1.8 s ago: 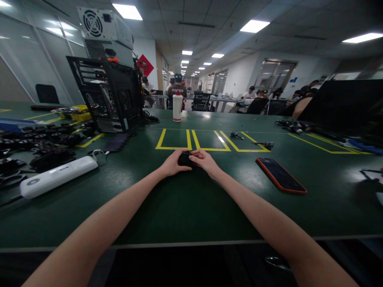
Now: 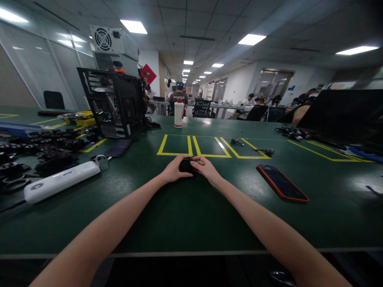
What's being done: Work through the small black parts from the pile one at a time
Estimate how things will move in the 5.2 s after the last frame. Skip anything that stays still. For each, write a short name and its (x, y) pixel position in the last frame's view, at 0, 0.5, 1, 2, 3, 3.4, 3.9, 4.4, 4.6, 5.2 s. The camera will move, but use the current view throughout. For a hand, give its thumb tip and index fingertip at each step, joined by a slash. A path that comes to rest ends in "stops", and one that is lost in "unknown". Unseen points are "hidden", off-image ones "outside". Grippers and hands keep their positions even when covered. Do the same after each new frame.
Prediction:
right hand: (192, 163)/(192, 160) (193, 164)/(193, 161) (192, 169)/(192, 161) (192, 167)/(191, 161) (192, 162)/(191, 160) (191, 168)/(192, 162) (192, 168)/(191, 161) (191, 166)/(191, 161) (192, 171)/(192, 162) (192, 170)/(193, 162)

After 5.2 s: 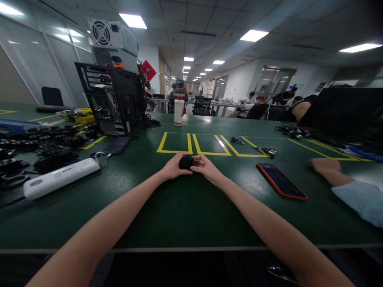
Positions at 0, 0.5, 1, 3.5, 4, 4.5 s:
black computer mouse: (186, 163) (186, 163) (182, 159) hidden hidden (100, 170)

